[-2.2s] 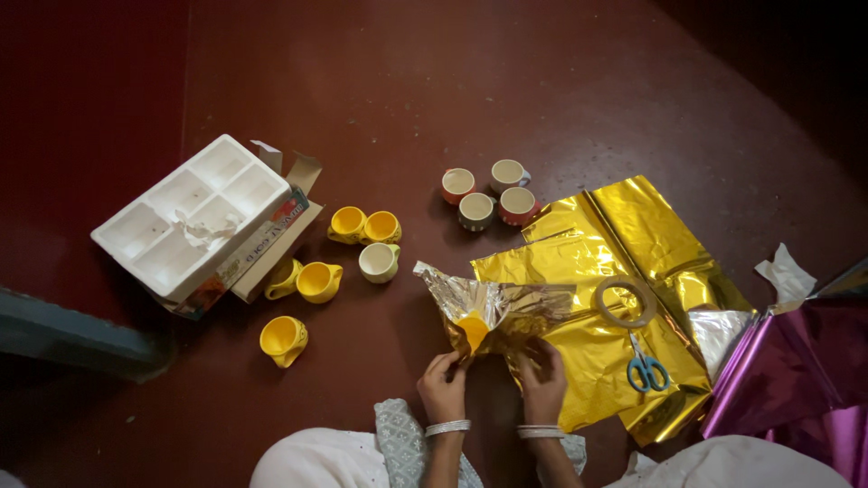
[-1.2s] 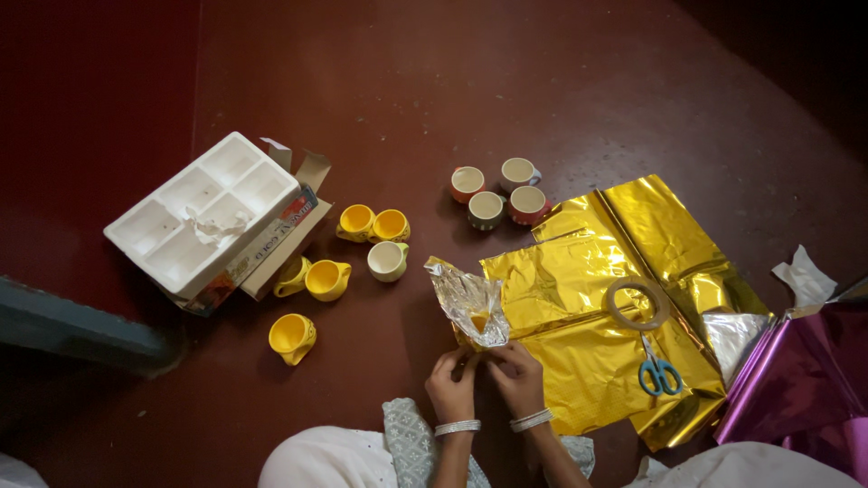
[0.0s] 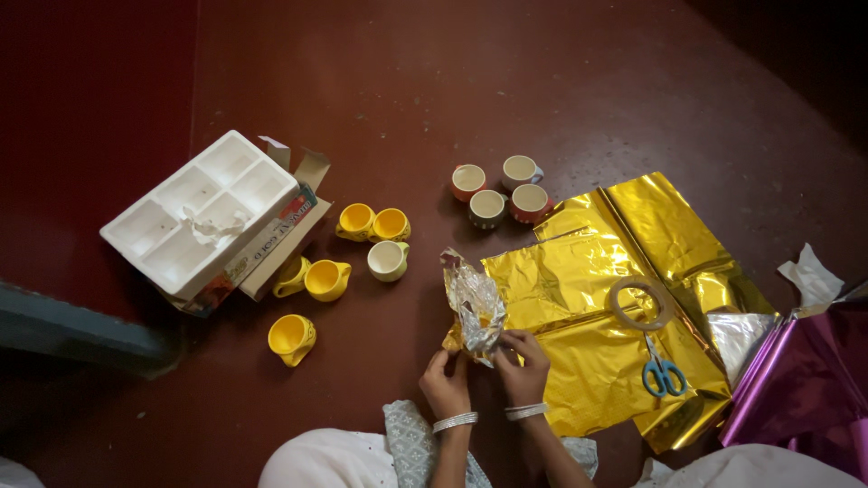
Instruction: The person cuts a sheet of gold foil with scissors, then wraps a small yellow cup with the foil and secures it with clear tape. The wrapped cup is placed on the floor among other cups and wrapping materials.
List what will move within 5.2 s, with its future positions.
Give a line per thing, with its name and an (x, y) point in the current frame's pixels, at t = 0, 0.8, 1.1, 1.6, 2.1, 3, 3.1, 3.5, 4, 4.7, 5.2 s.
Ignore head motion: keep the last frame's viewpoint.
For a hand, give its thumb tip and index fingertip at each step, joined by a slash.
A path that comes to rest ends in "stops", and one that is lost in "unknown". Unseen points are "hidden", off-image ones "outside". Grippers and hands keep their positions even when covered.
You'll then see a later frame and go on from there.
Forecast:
small yellow cup in gold foil: (473, 319) (473, 312) (474, 313) (477, 309) (471, 307) (473, 315) (472, 315) (478, 312) (487, 313) stops
left hand: (463, 353)/(455, 353) (459, 345)/(451, 343) (459, 344)/(450, 341) (465, 337)/(455, 344) (451, 329)/(448, 338) (456, 331)/(448, 332) (457, 329)/(447, 332) (461, 328)/(447, 330) (479, 339)/(446, 329) (478, 344)/(472, 335) (491, 353)/(483, 348)
right hand: (498, 349)/(502, 336) (483, 350)/(488, 341) (476, 352)/(487, 337) (482, 341)/(493, 341) (470, 352)/(476, 340) (501, 333)/(504, 325) (501, 335)/(504, 326) (487, 347)/(490, 333) (491, 350)/(494, 338) (496, 354)/(501, 347) (496, 353)/(500, 346)

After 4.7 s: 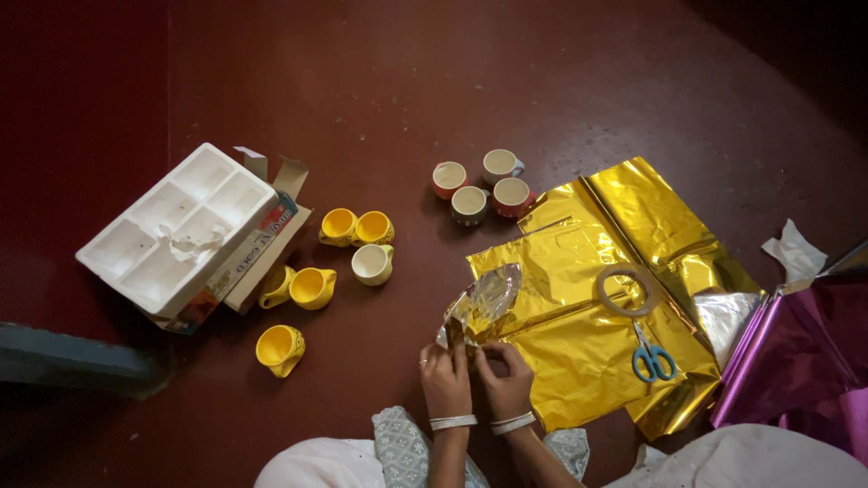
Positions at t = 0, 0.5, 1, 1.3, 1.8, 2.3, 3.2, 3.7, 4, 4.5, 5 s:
small yellow cup in gold foil: (477, 314) (475, 316) (476, 314) (478, 320) (466, 317) (467, 319) (471, 323) (470, 327) (467, 327) (463, 329) (472, 334)
left hand: (463, 345)/(458, 335) (477, 353)/(468, 348) (471, 347)/(461, 353) (467, 352)/(460, 349) (468, 348)/(462, 351) (469, 347)/(463, 346) (469, 353)/(456, 349) (467, 350)/(456, 347) (471, 351)/(453, 329) (463, 341)/(436, 314) (463, 345)/(441, 313)
right hand: (481, 353)/(487, 346) (482, 353)/(485, 345) (493, 362)/(481, 349) (511, 336)/(529, 315) (491, 342)/(496, 329) (479, 350)/(483, 339) (499, 339)/(507, 323) (489, 344)/(495, 336) (480, 351)/(483, 338) (478, 359)/(474, 343) (491, 341)/(493, 324)

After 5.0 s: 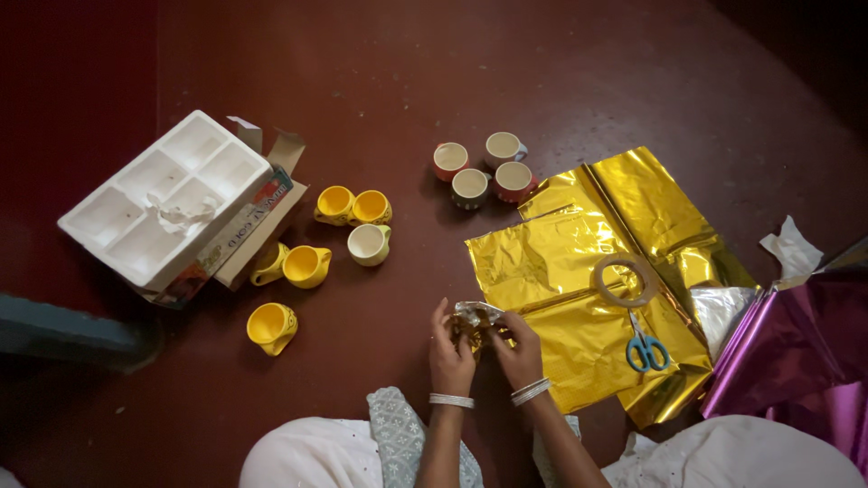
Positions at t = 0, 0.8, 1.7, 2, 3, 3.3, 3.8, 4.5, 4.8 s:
small yellow cup in gold foil: (473, 324) (470, 327) (477, 333) (486, 335) (501, 336) (506, 343) (502, 342) stops
left hand: (463, 335)/(442, 302) (464, 340)/(458, 309) (471, 335)/(471, 312) (484, 337)/(482, 324) (494, 361)/(464, 298) (526, 370)/(496, 306) (512, 353)/(505, 328) (512, 347)/(503, 324) (520, 342)/(499, 328)
right hand: (492, 332)/(495, 315) (501, 337)/(497, 328) (496, 336)/(493, 317) (481, 356)/(491, 318) (502, 348)/(498, 323) (507, 348)/(501, 329) (507, 355)/(497, 331) (516, 336)/(506, 296) (505, 324)/(497, 316)

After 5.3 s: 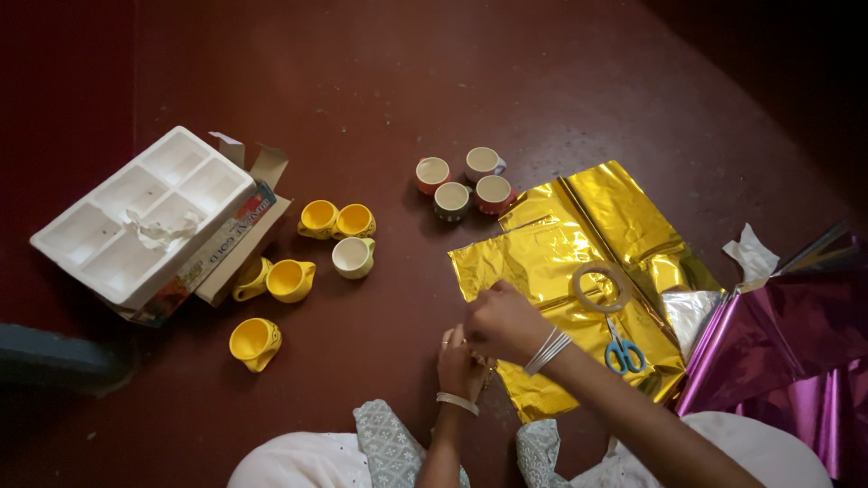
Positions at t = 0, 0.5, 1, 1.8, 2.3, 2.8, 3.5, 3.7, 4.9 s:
small yellow cup in gold foil: (479, 354) (481, 351) (450, 340) (449, 349) (447, 352) (460, 357) (470, 364) (475, 365) (481, 338)
left hand: (492, 352)/(483, 337) (492, 349)/(485, 336) (438, 319)/(452, 318) (450, 323)/(452, 317) (447, 333)/(452, 323) (461, 332)/(459, 313) (476, 350)/(477, 336) (478, 352)/(475, 331) (473, 328)/(472, 319)
right hand: (474, 348)/(479, 336) (475, 334)/(477, 325) (469, 393)/(484, 321) (459, 397)/(480, 342) (486, 352)/(481, 332) (490, 351)/(477, 340) (496, 337)/(487, 334) (500, 332)/(488, 332) (487, 357)/(492, 319)

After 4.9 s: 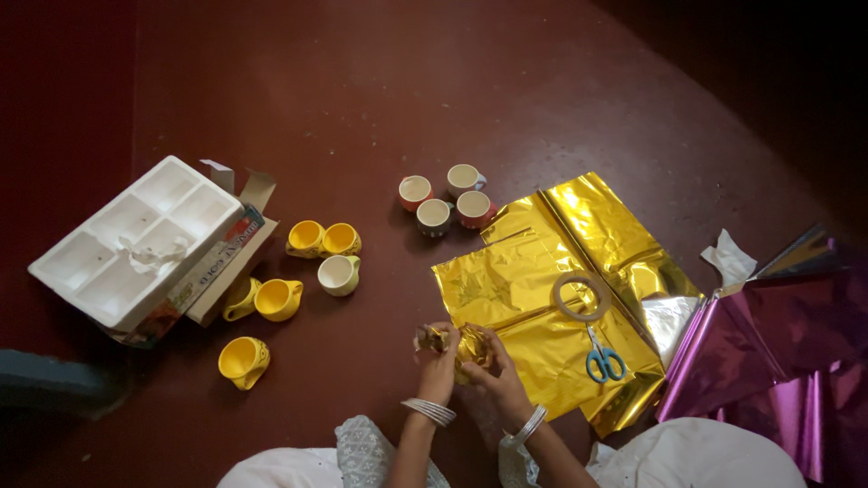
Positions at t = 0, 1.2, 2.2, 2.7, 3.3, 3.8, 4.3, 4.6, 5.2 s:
small yellow cup in gold foil: (462, 347) (464, 345) (456, 370) (458, 369) (461, 365) (454, 372) (460, 373) stops
left hand: (456, 338)/(455, 329) (444, 351)/(457, 330) (442, 377)/(457, 363) (451, 379)/(461, 351) (457, 367)/(452, 351) (435, 376)/(423, 335) (453, 385)/(441, 371) (444, 377)/(439, 364) (451, 389)/(445, 354)
right hand: (465, 365)/(471, 328) (465, 366)/(497, 312) (469, 361)/(466, 348) (475, 364)/(473, 350) (462, 389)/(462, 347) (460, 372)/(457, 352) (467, 372)/(457, 352) (474, 376)/(457, 365) (473, 374)/(461, 368)

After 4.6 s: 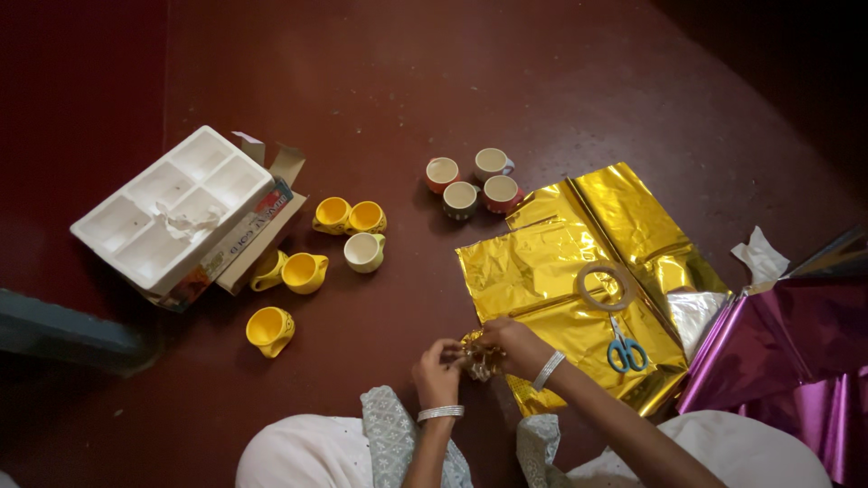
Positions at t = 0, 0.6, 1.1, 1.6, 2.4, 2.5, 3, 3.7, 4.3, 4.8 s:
left hand: (463, 358)/(458, 345) (470, 371)/(466, 335) (492, 367)/(464, 320) (501, 369)/(462, 316) (480, 364)/(486, 341) (473, 366)/(484, 339) (473, 366)/(488, 343) (487, 347)/(479, 339) (490, 344)/(474, 341) (488, 344)/(471, 342)
right hand: (493, 359)/(476, 347) (492, 357)/(480, 351) (496, 361)/(488, 361) (488, 364)/(476, 357) (384, 451)/(381, 429) outside/(350, 462) outside/(352, 487) (372, 464)/(370, 458) (537, 351)/(543, 346) (578, 335)/(587, 331)

